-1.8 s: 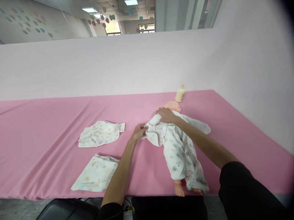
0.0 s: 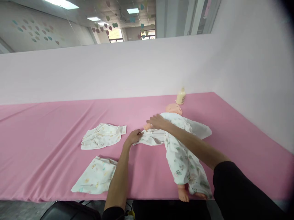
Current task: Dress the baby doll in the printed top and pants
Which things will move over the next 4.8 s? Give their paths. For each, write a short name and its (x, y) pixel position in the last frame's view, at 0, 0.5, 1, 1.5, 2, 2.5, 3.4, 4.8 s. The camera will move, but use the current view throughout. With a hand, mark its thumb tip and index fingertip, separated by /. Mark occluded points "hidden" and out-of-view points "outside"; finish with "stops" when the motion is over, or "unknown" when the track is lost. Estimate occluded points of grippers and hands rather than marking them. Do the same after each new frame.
baby doll: (175, 127) (173, 128) (174, 129) (172, 127) (171, 127) (168, 127) (169, 128) (171, 130)
white printed baby top: (153, 137) (151, 139) (154, 137) (193, 128) (192, 127) (194, 127) (199, 128) hidden
left hand: (144, 133)/(140, 136) (145, 130)/(145, 132) (145, 128)/(145, 131) (146, 126)/(143, 128) (180, 116)/(179, 112) (186, 123)/(184, 120) (189, 124)/(190, 121) (197, 124)/(195, 120)
right hand: (151, 126)/(149, 124) (145, 128)/(145, 124) (168, 123)/(166, 117) (203, 124)/(206, 128) (208, 123)/(208, 126) (207, 125)/(214, 127) (212, 126)/(218, 127) unknown

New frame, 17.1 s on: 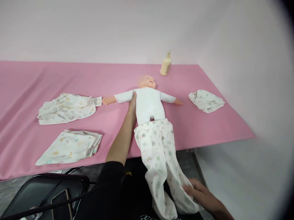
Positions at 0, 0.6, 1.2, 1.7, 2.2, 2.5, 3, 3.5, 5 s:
green-printed baby pants: (160, 158) (159, 157) (159, 156) (159, 160) (158, 158) (158, 161) (159, 166) stops
right hand: (183, 187)/(184, 197) (180, 158)/(176, 157) (177, 154)/(177, 152) (179, 160)/(180, 152) (168, 159)/(167, 147) (167, 162)/(173, 164) (170, 161)/(170, 155) (168, 155)/(168, 144) (163, 165)/(164, 151)

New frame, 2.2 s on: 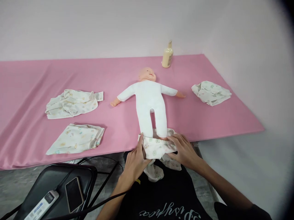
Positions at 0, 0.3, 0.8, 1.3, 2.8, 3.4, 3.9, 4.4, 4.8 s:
green-printed baby pants: (158, 150) (158, 154) (160, 159) (161, 158) (161, 159) (163, 182) (156, 168) (160, 113) (158, 115)
left hand: (151, 155)/(141, 135) (149, 157)/(144, 147) (145, 156)/(146, 156) (152, 155)/(147, 147) (156, 158)/(155, 152) (145, 198)/(145, 186) (115, 205)/(106, 201) (97, 67)/(98, 77) unknown
right hand: (167, 151)/(167, 140) (167, 154)/(173, 156) (170, 153)/(169, 148) (168, 147)/(168, 137) (162, 157)/(164, 143) (176, 187)/(166, 165) (192, 188)/(187, 178) (223, 63)/(227, 84) (182, 84)/(196, 67)

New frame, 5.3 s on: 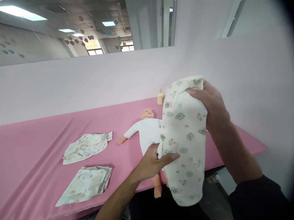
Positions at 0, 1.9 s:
green-printed baby pants: (184, 139) (181, 109)
left hand: (177, 155)/(179, 150) (101, 168)/(100, 167)
right hand: (191, 92)/(190, 88) (193, 107)/(194, 106)

